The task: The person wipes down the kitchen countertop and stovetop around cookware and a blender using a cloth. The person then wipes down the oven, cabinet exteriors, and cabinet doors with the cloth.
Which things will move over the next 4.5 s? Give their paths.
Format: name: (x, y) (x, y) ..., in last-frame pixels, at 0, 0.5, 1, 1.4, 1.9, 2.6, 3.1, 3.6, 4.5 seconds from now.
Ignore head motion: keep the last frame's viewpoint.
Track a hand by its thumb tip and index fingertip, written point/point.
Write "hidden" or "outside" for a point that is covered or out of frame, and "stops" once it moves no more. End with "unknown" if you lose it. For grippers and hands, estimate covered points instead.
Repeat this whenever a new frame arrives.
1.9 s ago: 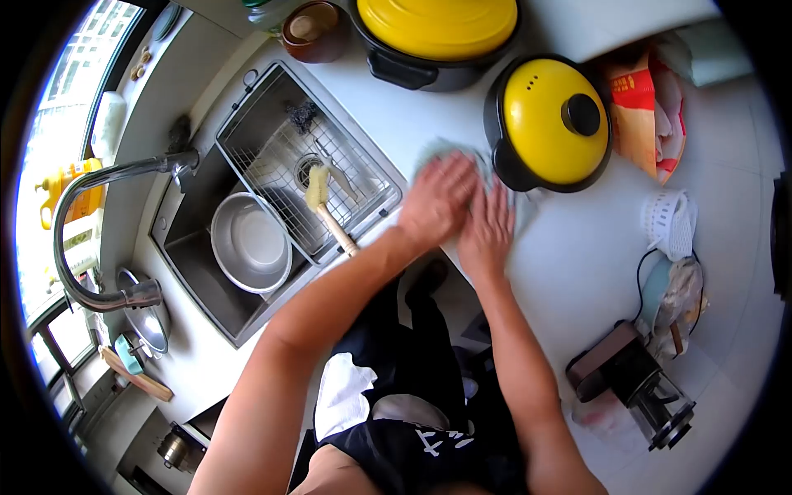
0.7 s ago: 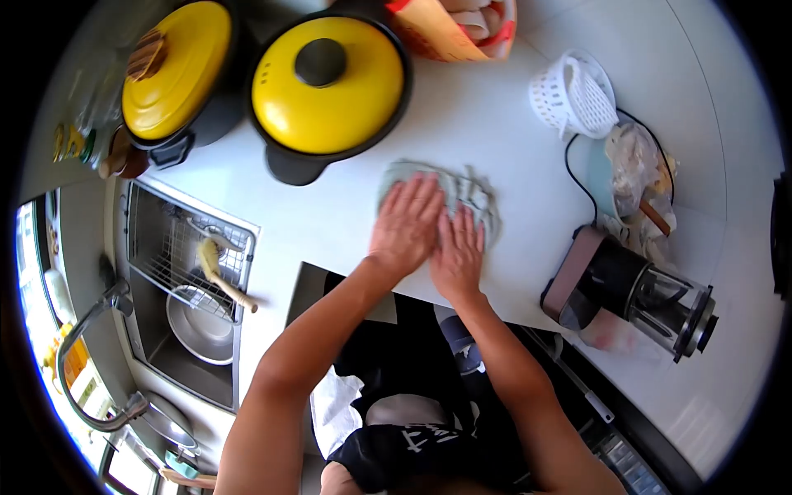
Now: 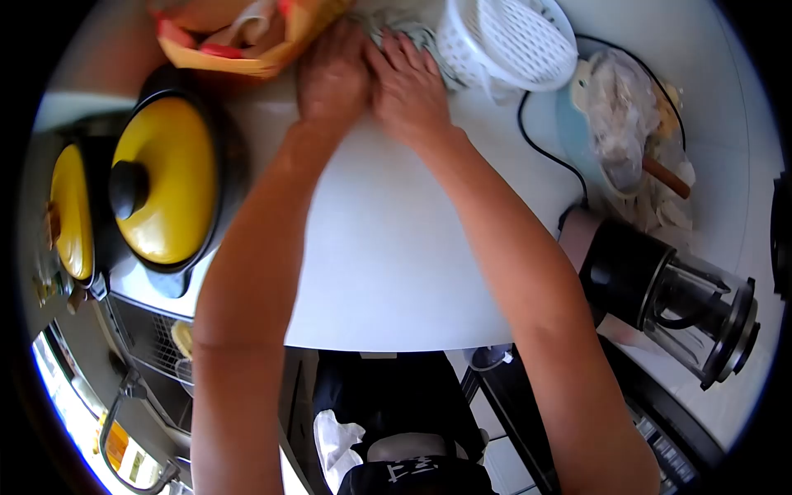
pale green cloth: (398, 35) (488, 202) (523, 240) (446, 321) (523, 331) (585, 326) (593, 370) (593, 326) (590, 312)
left hand: (358, 51)/(358, 25) (462, 209)/(474, 174) (514, 263)/(533, 240) (419, 342)/(434, 316) (500, 347)/(514, 328) (565, 340)/(581, 327) (579, 389)/(600, 378) (565, 337)/(587, 324) (588, 299)/(594, 274)
right hand: (380, 77)/(367, 39) (460, 238)/(477, 203) (492, 276)/(525, 252) (420, 357)/(434, 336) (518, 353)/(526, 340) (568, 341)/(583, 328) (570, 391)/(584, 379) (570, 338)/(587, 325) (557, 332)/(576, 315)

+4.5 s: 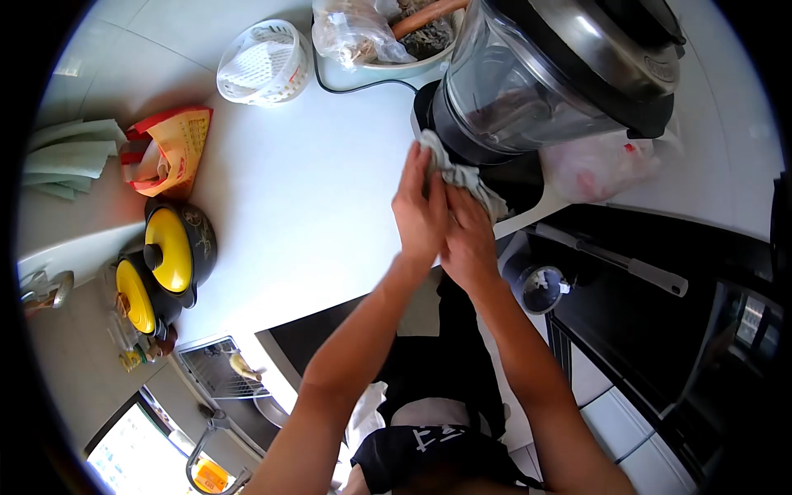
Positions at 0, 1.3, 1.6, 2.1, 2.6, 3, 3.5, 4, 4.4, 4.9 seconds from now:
pale green cloth: (460, 177) (537, 173) (528, 159) (511, 173) (541, 128) (545, 122) (550, 116) (424, 177) (381, 122) (403, 127)
left hand: (436, 166)/(423, 142) (482, 206)/(465, 143) (528, 160)/(468, 63) (515, 152)/(489, 108) (516, 143)/(488, 111) (522, 144)/(488, 110) (519, 148)/(464, 73) (451, 157)/(397, 99) (380, 127)/(384, 108) (480, 34)/(487, 45)
right hand: (445, 217)/(438, 188) (539, 186)/(553, 166) (507, 166)/(533, 152) (470, 185)/(505, 166) (548, 134)/(548, 112) (522, 58)/(504, 48) (547, 125)/(535, 120) (415, 188)/(430, 171) (485, 205)/(493, 170) (495, 184)/(509, 158)

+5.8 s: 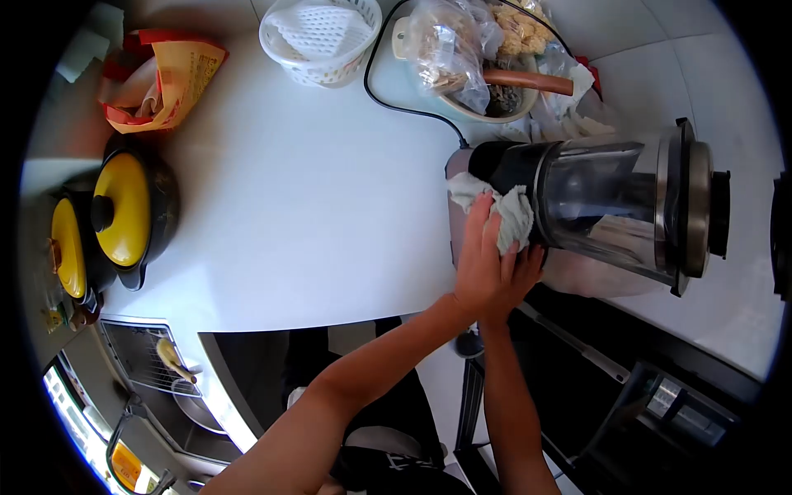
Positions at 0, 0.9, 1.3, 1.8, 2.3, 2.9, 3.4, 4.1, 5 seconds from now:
pale green cloth: (497, 210) (515, 158) (521, 137) (502, 244) (486, 248) (543, 263) (518, 304) (487, 348) (488, 361)
translucent plastic bag with pink contents: (594, 275) (594, 275) (594, 275) (594, 275) (594, 275) (594, 275) (594, 275) (594, 275) (606, 232)
left hand: (511, 234)/(500, 199) (571, 134)/(569, 142) (514, 140)/(522, 131) (494, 264)/(508, 249) (476, 264)/(493, 247) (500, 292)/(513, 265) unknown
right hand: (506, 257)/(526, 240) (510, 259)/(526, 239) (515, 259)/(531, 239) (525, 261)/(545, 243) (513, 272)/(539, 255) (545, 268)/(558, 247) (553, 179)/(558, 160) (490, 351)/(499, 336) (489, 362)/(494, 349)

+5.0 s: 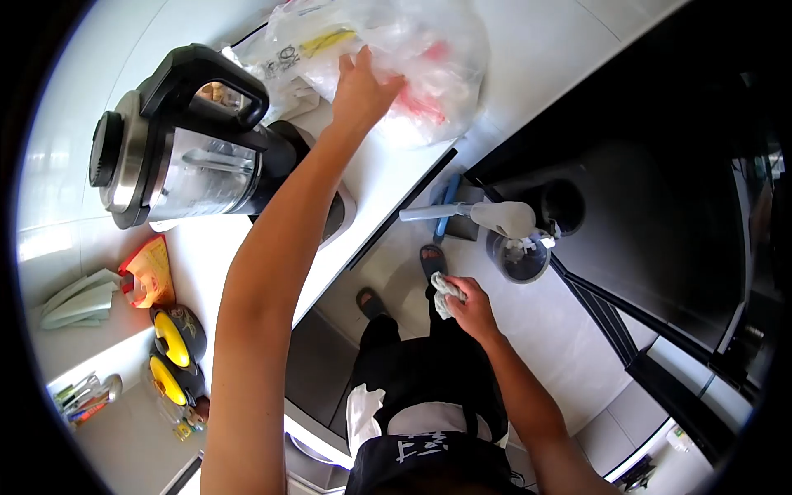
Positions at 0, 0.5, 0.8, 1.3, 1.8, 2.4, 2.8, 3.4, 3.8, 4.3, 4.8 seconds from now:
pale green cloth: (445, 293) (419, 263) (345, 257) (355, 220) (318, 308) (542, 321) (522, 321) (488, 302) (441, 291) (411, 268) (439, 149)
black blender with clear jar: (217, 167) (217, 167) (217, 167) (247, 161) (301, 229) stops
translucent plastic bag with pink contents: (408, 68) (412, 97) (412, 97) (412, 97) (412, 97) (412, 97) (412, 97) (412, 97) (412, 97) (412, 97) hidden
blue and gray broom and dustpan set: (458, 213) (458, 213) (458, 213) (458, 213) (458, 213) (469, 206) (492, 211) (487, 220) (439, 243) stops
left hand: (401, 78)/(365, 46) (336, 180)/(299, 137) (296, 249)/(266, 237) (319, 231)/(288, 221) (311, 311)/(299, 296) (475, 198)/(449, 198) (503, 203)/(477, 194) (497, 222)/(467, 204) (396, 325)/(392, 318) (393, 274)/(393, 269) (310, 324)/(306, 320)
right hand: (448, 294)/(447, 276) (426, 272)/(421, 241) (355, 259)/(356, 221) (363, 223)/(357, 186) (336, 321)/(329, 311) (541, 323)/(541, 313) (526, 325)/(524, 312) (479, 291)/(477, 282) (449, 278)/(446, 273) (428, 256)/(422, 246) (438, 145)/(439, 129)

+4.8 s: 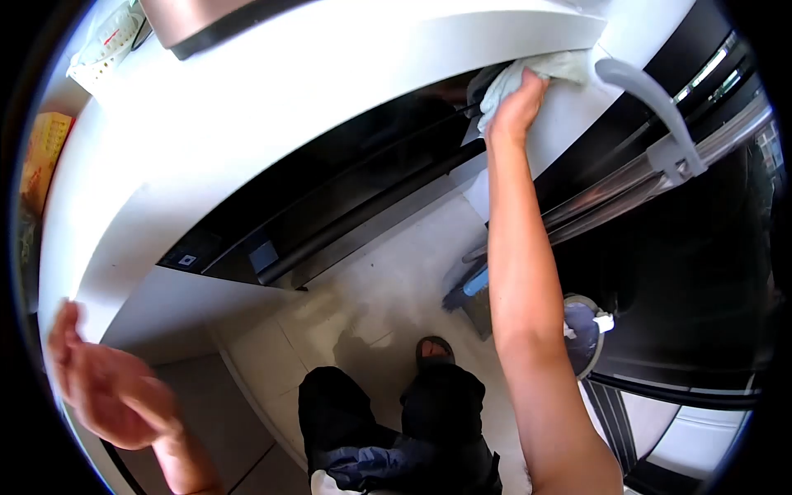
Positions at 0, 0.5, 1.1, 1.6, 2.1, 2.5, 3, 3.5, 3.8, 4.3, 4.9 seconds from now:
pale green cloth: (520, 82) (313, 178) (509, 69) (178, 280) (372, 180) (440, 159) (507, 112) (448, 154) (485, 131) (493, 125) (270, 252)
left hand: (91, 351)/(71, 327) (87, 277)/(57, 235) (83, 275)/(59, 231) (78, 263)/(70, 221) (78, 261)/(72, 223) (79, 265)/(68, 223) (81, 264)/(69, 226) (80, 269)/(66, 230) (83, 266)/(71, 232) (83, 267)/(71, 228) (89, 279)/(63, 250)
right hand: (525, 64)/(527, 49) (321, 205)/(312, 175) (533, 46)/(521, 39) (169, 305)/(153, 289) (373, 185)/(376, 180) (460, 136)/(469, 121) (520, 98)/(521, 96) (466, 115)/(454, 117) (497, 97)/(501, 111) (502, 98)/(498, 105) (256, 233)/(270, 234)

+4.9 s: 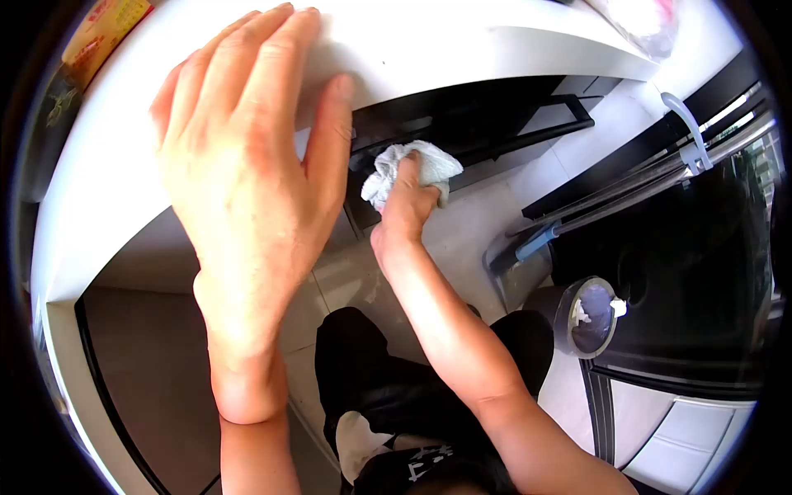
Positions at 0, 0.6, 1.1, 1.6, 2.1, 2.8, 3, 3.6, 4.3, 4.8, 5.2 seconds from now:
pale green cloth: (411, 171) (336, 201) (363, 202) (455, 175) (546, 153) (583, 139) (583, 145) (422, 211) (465, 178) (477, 169) (369, 208)
left hand: (331, 72)/(328, 10) (344, 71)/(326, 19) (339, 70)/(310, 16) (311, 59)/(204, 39) (213, 68)/(151, 40) (266, 74)/(173, 77) (262, 72)/(171, 74) (187, 89)/(124, 87) (226, 98)/(188, 97) (338, 265)/(334, 250) (310, 284)/(307, 273)
right hand: (412, 147)/(408, 156) (302, 213)/(317, 205) (343, 203)/(344, 218) (401, 182)/(408, 177) (534, 148)/(539, 141) (566, 129)/(571, 126) (570, 131)/(568, 129) (407, 205)/(404, 200) (445, 179)/(457, 175) (453, 168)/(464, 160) (340, 225)/(338, 206)

